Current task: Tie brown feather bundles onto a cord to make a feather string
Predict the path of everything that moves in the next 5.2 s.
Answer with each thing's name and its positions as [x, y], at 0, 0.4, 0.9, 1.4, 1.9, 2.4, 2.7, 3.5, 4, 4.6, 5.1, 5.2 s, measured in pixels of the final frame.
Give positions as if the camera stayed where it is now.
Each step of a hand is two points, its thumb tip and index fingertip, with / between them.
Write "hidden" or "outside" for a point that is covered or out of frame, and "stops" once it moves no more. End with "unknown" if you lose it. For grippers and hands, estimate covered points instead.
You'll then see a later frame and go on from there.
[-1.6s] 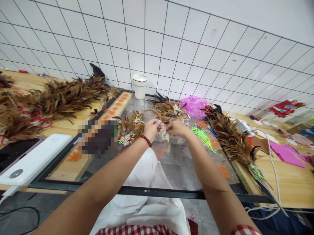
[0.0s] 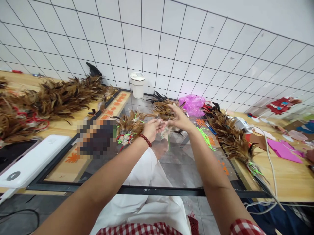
small bunch of brown feathers: [160, 117] [154, 116] [151, 116] [152, 115] [152, 115] [153, 115] [152, 116] [153, 115] [164, 120] [159, 118] stops
light brown feather: hidden hidden hidden hidden hidden hidden hidden hidden hidden [183, 118] [180, 102] [179, 105]
left hand: [163, 120]/[162, 121] [158, 118]/[158, 120] [156, 119]/[157, 121] [156, 119]/[157, 120] [156, 119]/[157, 120] [156, 118]/[157, 120] [156, 117]/[157, 120] [157, 118]/[158, 120] [170, 127]/[170, 128] [164, 121]/[164, 122] stops
right hand: [168, 122]/[167, 106] [178, 124]/[173, 124] [170, 112]/[169, 110] [176, 122]/[176, 121] [172, 115]/[172, 114] [174, 136]/[171, 133] [175, 124]/[172, 122] [184, 130]/[183, 129] [174, 122]/[176, 125] [184, 118]/[182, 119] [179, 108]/[178, 109] [178, 109]/[179, 111]

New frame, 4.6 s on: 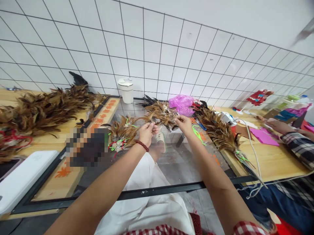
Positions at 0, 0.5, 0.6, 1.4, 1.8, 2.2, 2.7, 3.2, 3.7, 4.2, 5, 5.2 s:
light brown feather: [174, 118] [169, 103] [168, 106] [160, 117] [157, 119] hidden hidden hidden hidden hidden hidden hidden
right hand: [174, 118]/[173, 119] [168, 109]/[167, 110] [167, 110]/[168, 112] [157, 121]/[158, 122] [158, 122]/[160, 122] [156, 127]/[158, 130] [157, 128]/[161, 127] [163, 118]/[161, 117] [171, 119]/[170, 118] [163, 119]/[160, 120] [158, 126]/[158, 126] [159, 122]/[157, 123]

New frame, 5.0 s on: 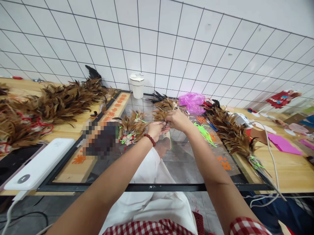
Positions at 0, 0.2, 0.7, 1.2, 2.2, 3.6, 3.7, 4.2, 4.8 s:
left hand: [167, 123]/[167, 124] [168, 123]/[167, 124] [162, 119]/[161, 120] [159, 118]/[160, 120] [160, 119]/[160, 120] [162, 119]/[162, 120] [161, 118]/[161, 119] [160, 118]/[160, 119] [163, 120]/[162, 120]
right hand: [167, 123]/[167, 123] [168, 119]/[166, 120] [171, 118]/[168, 120] [175, 119]/[173, 118] [176, 117]/[176, 117] [174, 119]/[170, 117] [172, 122]/[169, 120] [172, 114]/[175, 116] [165, 119]/[167, 119]

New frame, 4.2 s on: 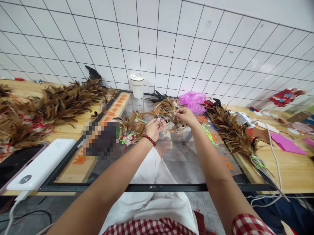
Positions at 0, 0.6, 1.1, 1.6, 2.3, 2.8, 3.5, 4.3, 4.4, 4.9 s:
left hand: [160, 118]/[161, 119] [163, 120]/[163, 120] [167, 122]/[167, 123] [162, 119]/[162, 119] [164, 119]/[164, 120] [167, 122]/[167, 123] [161, 119]/[162, 119] [163, 120]/[164, 121] [160, 118]/[161, 119] [159, 118]/[159, 119]
right hand: [172, 114]/[176, 116] [166, 119]/[167, 119] [167, 115]/[168, 115] [171, 122]/[168, 122] [165, 118]/[167, 116] [166, 119]/[166, 119] [170, 120]/[173, 120] [173, 116]/[171, 116] [176, 117]/[173, 116] [171, 118]/[168, 118]

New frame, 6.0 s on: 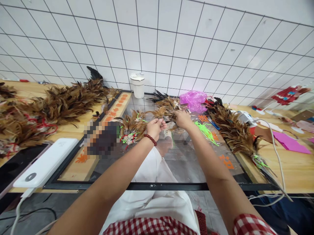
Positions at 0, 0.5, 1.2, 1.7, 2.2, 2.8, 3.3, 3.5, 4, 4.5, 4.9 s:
dark feather: hidden hidden hidden [169, 119] [168, 118] [167, 106] [165, 107] [168, 110] hidden hidden hidden
right hand: [177, 117]/[172, 114] [173, 116]/[172, 116] [179, 112]/[178, 111] [180, 110]/[179, 113] [175, 115]/[174, 114] [167, 115]/[168, 116] [167, 116]/[168, 116] [170, 116]/[171, 113] [182, 102]/[183, 106] [178, 121]/[177, 121] [175, 113]/[178, 114]

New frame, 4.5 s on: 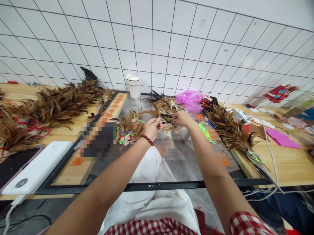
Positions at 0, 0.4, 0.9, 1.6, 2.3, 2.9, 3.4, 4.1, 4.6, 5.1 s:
small bunch of brown feathers: [155, 115] [154, 115] [155, 115] [157, 115] [158, 115] [156, 116] [155, 116] [158, 115] [163, 112] [159, 113]
left hand: [162, 118]/[161, 120] [161, 117]/[160, 119] [161, 118]/[160, 119] [162, 119]/[162, 120] [161, 119]/[162, 121] [162, 119]/[162, 121] [161, 119]/[161, 121] [165, 120]/[164, 122] [168, 122]/[170, 124] [164, 118]/[164, 121]
right hand: [176, 120]/[175, 121] [172, 113]/[175, 114] [165, 116]/[169, 117] [169, 122]/[166, 119] [162, 119]/[166, 119] [177, 127]/[174, 125] [170, 115]/[173, 115] [164, 115]/[166, 113] [163, 119]/[165, 120] [167, 111]/[168, 113]

